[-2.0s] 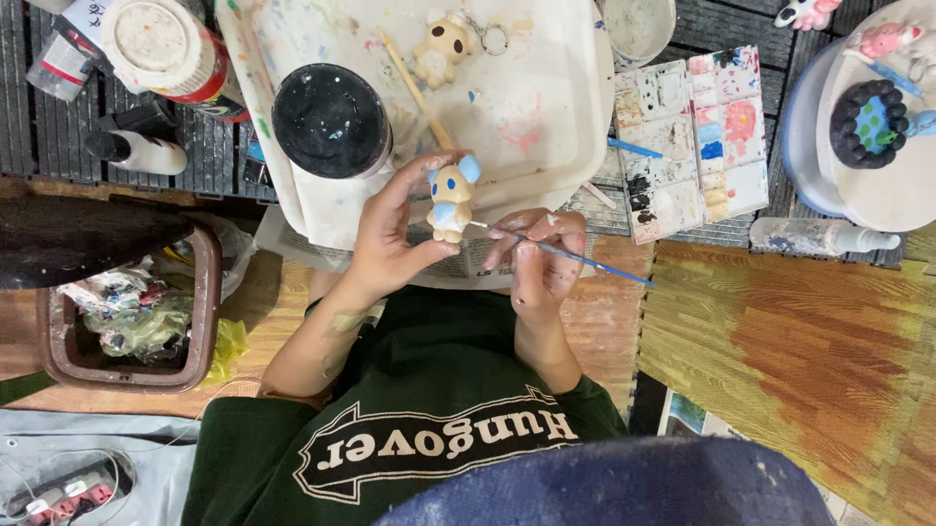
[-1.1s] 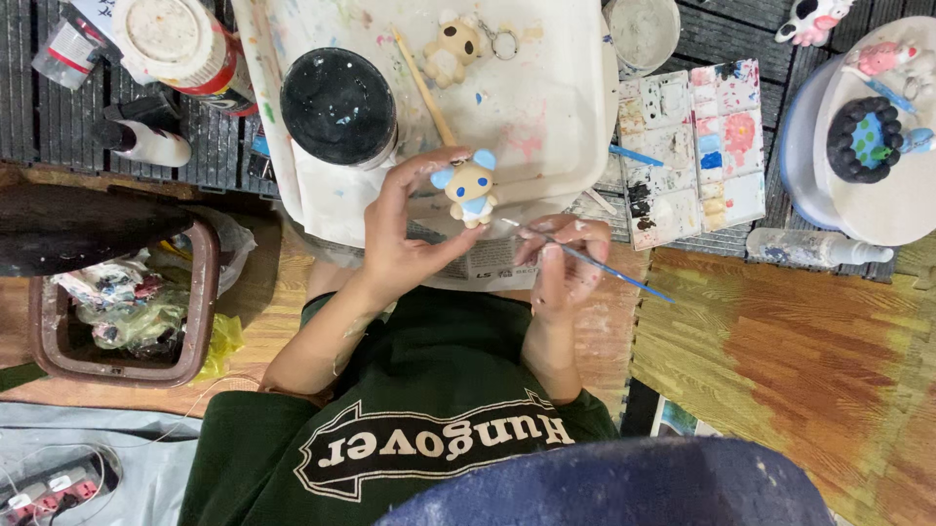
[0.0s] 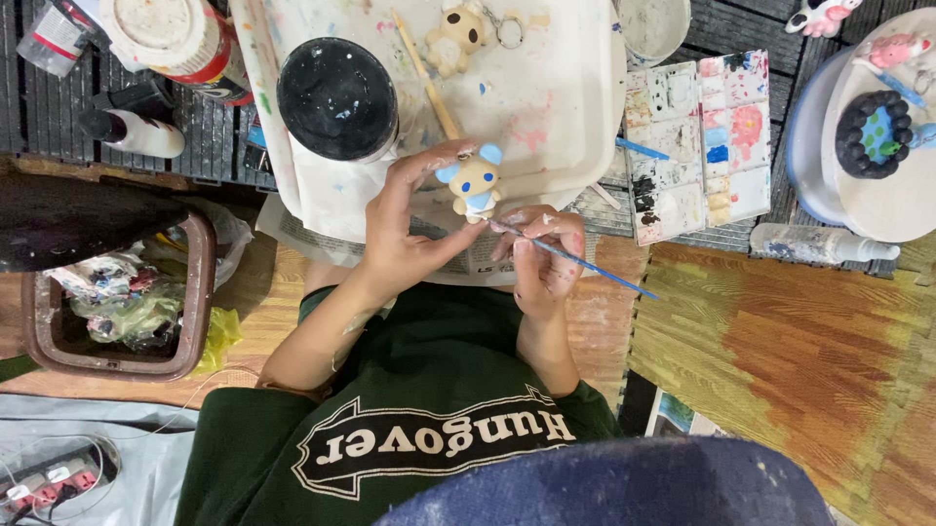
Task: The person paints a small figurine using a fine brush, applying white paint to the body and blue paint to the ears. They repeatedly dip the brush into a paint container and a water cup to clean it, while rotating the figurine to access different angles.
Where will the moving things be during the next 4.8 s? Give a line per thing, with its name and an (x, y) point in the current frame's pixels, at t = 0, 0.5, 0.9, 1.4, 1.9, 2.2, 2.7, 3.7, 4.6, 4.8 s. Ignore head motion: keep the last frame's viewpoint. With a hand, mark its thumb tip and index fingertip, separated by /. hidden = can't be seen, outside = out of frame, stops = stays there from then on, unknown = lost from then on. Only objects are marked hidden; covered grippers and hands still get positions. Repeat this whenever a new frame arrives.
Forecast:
fine blue-handled paintbrush: (567, 256) (577, 251) (581, 253) (603, 253) (713, 284) (716, 273) (708, 255) (587, 263) (590, 250) (593, 250)
left hand: (485, 222)/(449, 155) (485, 220)/(450, 153) (484, 220)/(448, 154) (483, 219)/(447, 155) (481, 230)/(451, 152) (478, 230)/(452, 153) (476, 237)/(451, 156) (477, 232)/(467, 169) stops
right hand: (523, 237)/(536, 227) (536, 232)/(550, 224) (543, 233)/(556, 225) (565, 229)/(579, 223) (701, 260)/(703, 259) (693, 243)/(700, 246) (691, 229)/(696, 232) (542, 250)/(552, 237) (538, 234)/(545, 225) (540, 233)/(547, 224)

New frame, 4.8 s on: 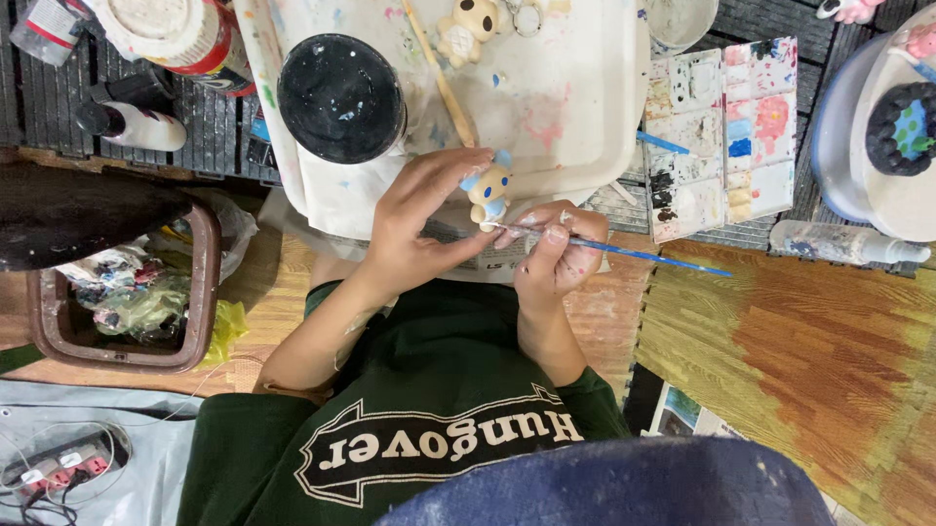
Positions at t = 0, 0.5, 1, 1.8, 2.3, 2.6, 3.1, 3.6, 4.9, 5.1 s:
beige figurine with blue ears: (488, 190) (488, 190) (487, 190) (485, 190) (484, 190) (480, 191) (480, 193) (472, 187) (454, 200) (451, 197)
fine blue-handled paintbrush: (610, 248) (612, 246) (607, 240) (600, 247) (626, 252) (620, 247) (609, 232) (596, 245) (537, 260) (598, 284)
left hand: (493, 225)/(480, 158) (493, 228)/(478, 159) (495, 226)/(479, 165) (494, 229)/(477, 168) (494, 229)/(475, 169) (492, 229)/(470, 164) (492, 231)/(468, 164) (483, 234)/(446, 131) (473, 237)/(444, 160) (478, 228)/(434, 159)
right hand: (554, 229)/(562, 219) (566, 230)/(569, 217) (564, 224)/(564, 216) (553, 229)/(562, 221) (597, 231)/(599, 224) (591, 230)/(598, 220) (569, 219)/(577, 208) (585, 219)/(578, 205) (518, 234)/(528, 226) (579, 271)/(565, 249)

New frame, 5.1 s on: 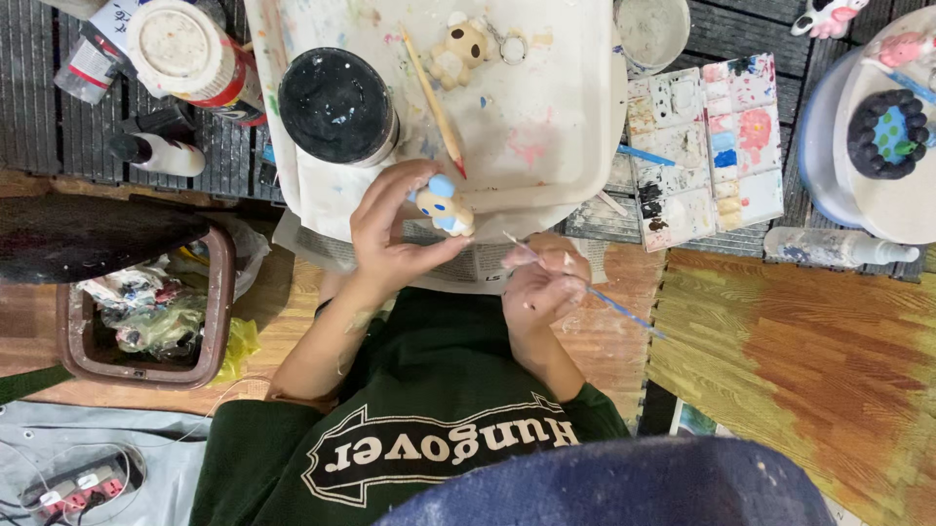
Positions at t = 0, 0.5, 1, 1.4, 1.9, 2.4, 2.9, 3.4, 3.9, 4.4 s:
fine blue-handled paintbrush: (585, 286) (566, 260) (560, 261) (557, 259) (559, 258) (561, 256) (567, 257) (550, 271) stops
left hand: (469, 236)/(426, 173) (471, 230)/(427, 183) (479, 229)/(433, 188) (479, 231)/(435, 190) (480, 231)/(435, 190) (481, 229)/(436, 190) (479, 228)/(433, 186) (477, 221)/(423, 188) stops
right hand: (567, 275)/(553, 254) (532, 248)/(538, 244) (532, 248)/(539, 244) (534, 247)/(537, 243) (536, 244)/(538, 241) (541, 243)/(542, 237) (550, 243)/(548, 242) (522, 248)/(532, 246) stops

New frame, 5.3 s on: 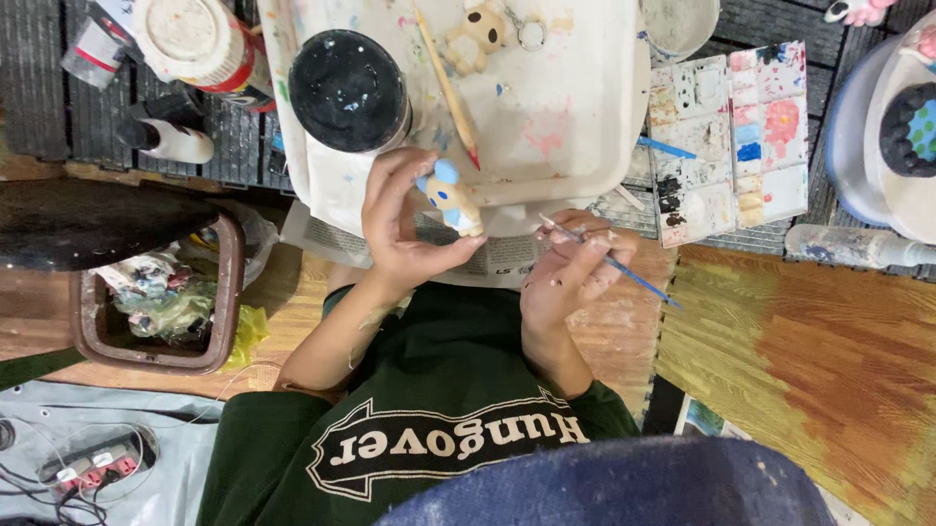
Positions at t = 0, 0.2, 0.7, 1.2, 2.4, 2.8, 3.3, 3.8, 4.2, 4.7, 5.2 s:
beige figurine with blue ears: (450, 199) (444, 193) (456, 191) (461, 194) (460, 218) (482, 218) stops
fine blue-handled paintbrush: (608, 260) (599, 257) (584, 252) (578, 247) (588, 236) (608, 247) (603, 233) (600, 269) (591, 292) (588, 294) (589, 286)
left hand: (481, 233)/(430, 159) (471, 237)/(413, 138) (470, 239)/(408, 154) (475, 240)/(420, 175) (468, 275)/(442, 164) (485, 274)/(487, 176) stops
right hand: (601, 241)/(594, 239) (584, 236)/(583, 233) (549, 236)/(555, 232) (535, 230)/(541, 225) (569, 223)/(565, 220) (569, 247)/(566, 233) (543, 228)/(551, 223) (562, 256)/(564, 239) (543, 273)/(552, 252) (536, 281)/(547, 260) (540, 267)/(548, 250)

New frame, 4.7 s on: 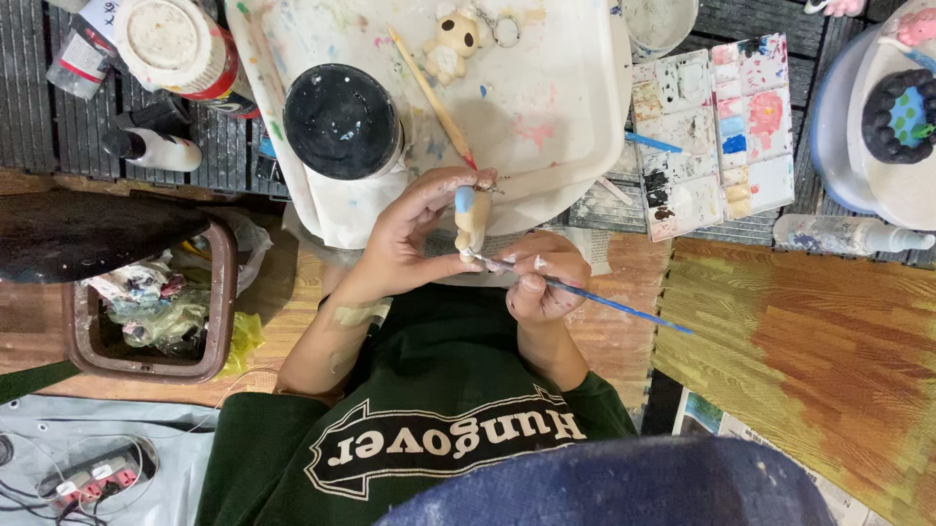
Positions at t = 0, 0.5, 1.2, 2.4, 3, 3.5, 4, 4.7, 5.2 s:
beige figurine with blue ears: (471, 221) (469, 222) (469, 219) (464, 215) (444, 204) (441, 207) (441, 206) (443, 197) (459, 190)
fine blue-handled paintbrush: (581, 292) (582, 285) (589, 288) (618, 254) (616, 241) (571, 245) (567, 240) (670, 240) (749, 269)
left hand: (478, 272)/(475, 180) (478, 272)/(473, 180) (478, 271)/(473, 179) (473, 263)/(448, 177) (471, 243)/(411, 171) (472, 242)/(403, 186) (472, 246)/(405, 187) (472, 237)/(404, 169) (476, 220)/(428, 162)
right hand: (529, 280)/(540, 259) (533, 266)/(541, 249) (543, 274)/(543, 256) (609, 235)/(593, 228) (594, 223)/(589, 215) (542, 237)/(542, 226) (534, 233)/(533, 224) (655, 212)/(652, 210) (731, 238)/(736, 243)

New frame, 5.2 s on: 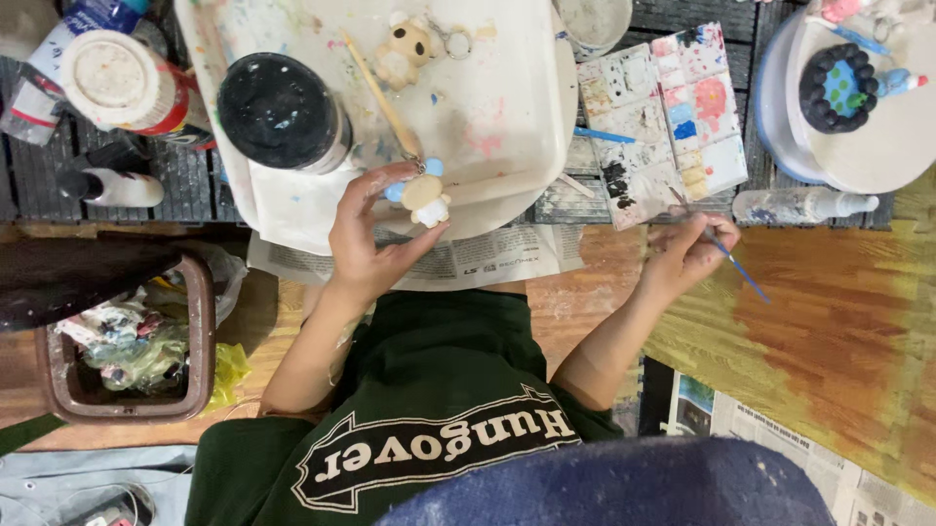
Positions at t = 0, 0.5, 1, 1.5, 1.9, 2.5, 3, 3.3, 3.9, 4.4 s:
fine blue-handled paintbrush: (720, 245) (715, 219) (702, 222) (590, 231) (539, 232) (548, 229) (542, 230) (659, 218) (699, 226) (703, 227)
right hand: (699, 217)/(705, 223) (697, 200)/(697, 204) (691, 208)/(689, 206) (565, 216)/(566, 218) (509, 225)/(521, 215) (526, 219)/(537, 210) (519, 221)/(528, 211) (648, 199)/(642, 201) (688, 206)/(691, 209) (701, 210)/(689, 214)

